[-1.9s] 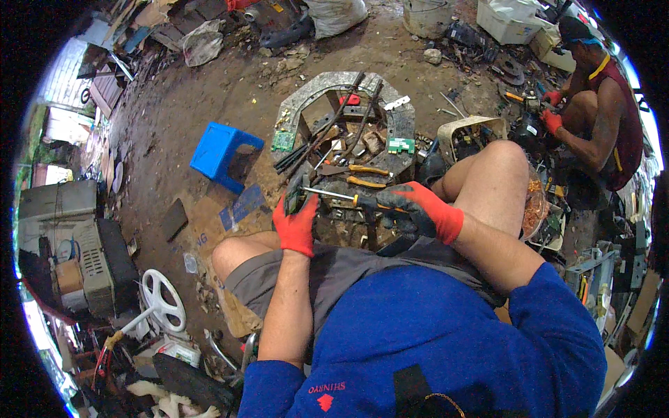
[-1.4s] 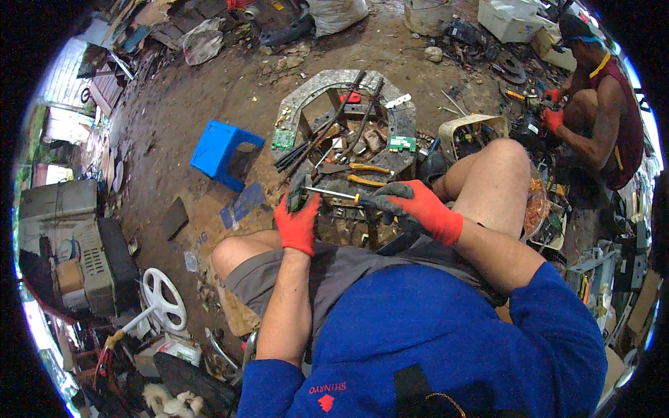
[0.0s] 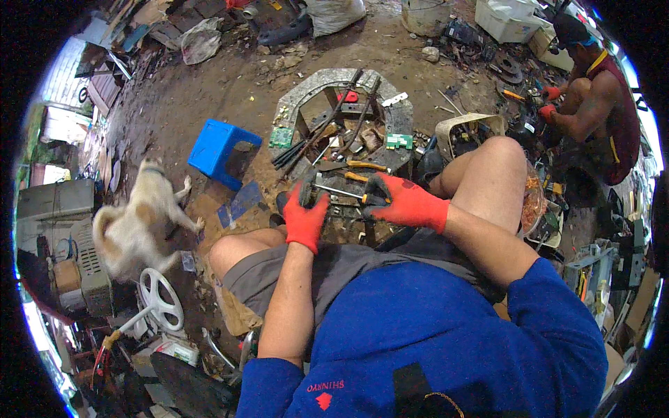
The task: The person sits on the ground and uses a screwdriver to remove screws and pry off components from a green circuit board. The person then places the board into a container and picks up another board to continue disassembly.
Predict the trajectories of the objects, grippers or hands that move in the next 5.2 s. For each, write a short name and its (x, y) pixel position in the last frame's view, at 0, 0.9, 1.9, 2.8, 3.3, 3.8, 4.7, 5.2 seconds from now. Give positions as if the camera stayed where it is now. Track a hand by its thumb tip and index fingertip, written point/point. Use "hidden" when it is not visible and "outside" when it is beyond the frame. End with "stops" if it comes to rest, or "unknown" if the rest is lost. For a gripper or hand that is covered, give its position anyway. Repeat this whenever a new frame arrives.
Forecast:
black and orange screwdriver: (365, 199) (365, 195) (366, 194) (365, 193) (363, 192) (366, 195) (362, 192) (367, 184)
small green circuit board: (309, 190) (325, 189) (333, 190) (337, 190) (339, 190) (340, 190) (314, 188) (322, 175)
left hand: (325, 195)/(310, 180) (333, 199)/(324, 181) (337, 201)/(331, 183) (341, 202)/(334, 184) (343, 203)/(337, 183) (344, 202)/(338, 184) (328, 193)/(318, 181) (336, 183)/(320, 171)
right hand: (376, 209)/(372, 183) (370, 201)/(372, 181) (368, 202)/(368, 181) (363, 202)/(364, 180) (362, 201)/(362, 181) (365, 200)/(363, 177) (367, 195)/(366, 172) (371, 185)/(371, 168)

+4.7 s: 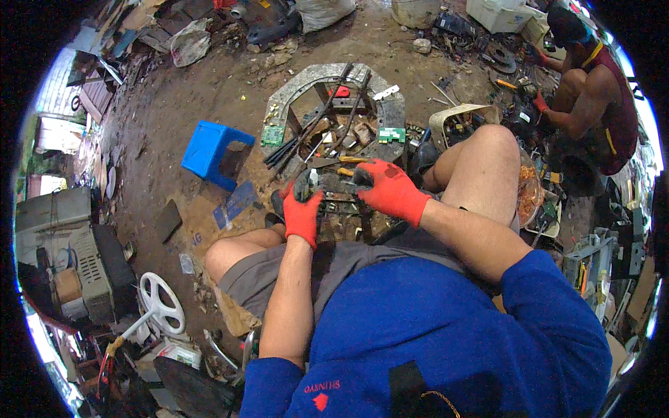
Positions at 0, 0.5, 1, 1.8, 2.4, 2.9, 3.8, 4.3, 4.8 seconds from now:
black and orange screwdriver: (355, 188) (360, 179) (359, 184) (337, 185) (337, 196) (339, 198) (358, 191) (366, 196) (368, 192)
small green circuit board: (307, 185) (316, 172) (309, 185) (265, 183) (274, 183) (283, 182) (302, 183) (317, 185) (324, 186)
thin metal bracket: (315, 181) (321, 170) (326, 178) (280, 184) hidden hidden (309, 177) (323, 181) (331, 182)
left hand: (322, 190)/(312, 178) (329, 179)/(313, 168) (331, 184)/(328, 176) (256, 180)/(265, 158) (265, 179)/(278, 157) (282, 181)/(286, 161) (318, 192)/(306, 175) (331, 197)/(320, 175) (338, 197)/(325, 174)
right hand: (361, 191)/(359, 167) (364, 180)/(364, 163) (356, 190)/(352, 177) (352, 202)/(336, 177) (352, 207)/(343, 189) (354, 206)/(350, 200) (365, 201)/(364, 177) (366, 205)/(362, 184) (364, 197)/(363, 176)

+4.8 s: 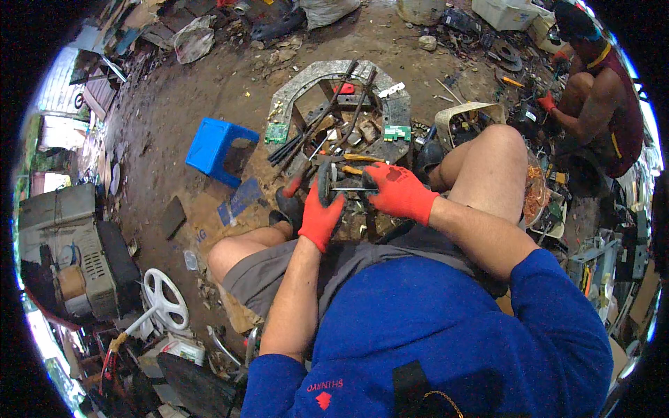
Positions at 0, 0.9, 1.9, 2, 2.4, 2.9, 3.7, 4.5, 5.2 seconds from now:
left hand: (342, 196)/(328, 172) (344, 198)/(330, 174) (335, 184)/(343, 173) (333, 182)/(342, 171) (323, 178)/(338, 164) (335, 192)/(330, 175) (340, 198)/(337, 181) (344, 199)/(341, 181) (326, 182)/(341, 170)
right hand: (368, 195)/(367, 174) (366, 199)/(366, 185) (373, 201)/(358, 175) (372, 201)/(357, 175) (364, 195)/(356, 172) (364, 191)/(356, 176) (364, 200)/(362, 189) (365, 203)/(366, 191) (358, 194)/(355, 165)

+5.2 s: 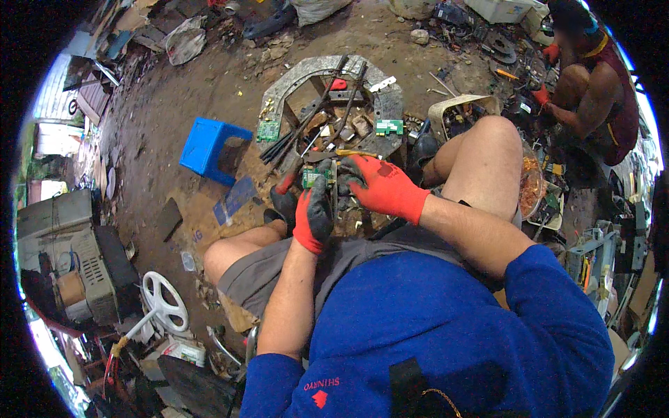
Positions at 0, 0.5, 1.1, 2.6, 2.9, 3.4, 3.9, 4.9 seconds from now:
black and orange screwdriver: hidden hidden hidden (380, 198) (383, 206) (384, 216) (385, 217) (387, 211)
small green circuit board: (317, 179) (319, 180) (315, 183) (312, 175) (311, 178) (315, 179) (294, 176) (300, 169)
thin metal bracket: (334, 184) (337, 188) (333, 190) (355, 193) (359, 200) (363, 211) (364, 211) (358, 196)
left hand: (318, 178)/(334, 165) (320, 183)/(335, 181) (321, 185)/(324, 179) (319, 182)/(320, 169) (317, 187)/(312, 171) (322, 188)/(323, 171) (305, 178)/(315, 162) (306, 179)/(309, 170)
right hand: (351, 189)/(348, 159) (344, 192)/(339, 157) (342, 186)/(339, 158) (357, 169)/(346, 164) (353, 170)/(340, 167) (344, 187)/(329, 178) (341, 186)/(327, 181) (347, 173)/(336, 164)

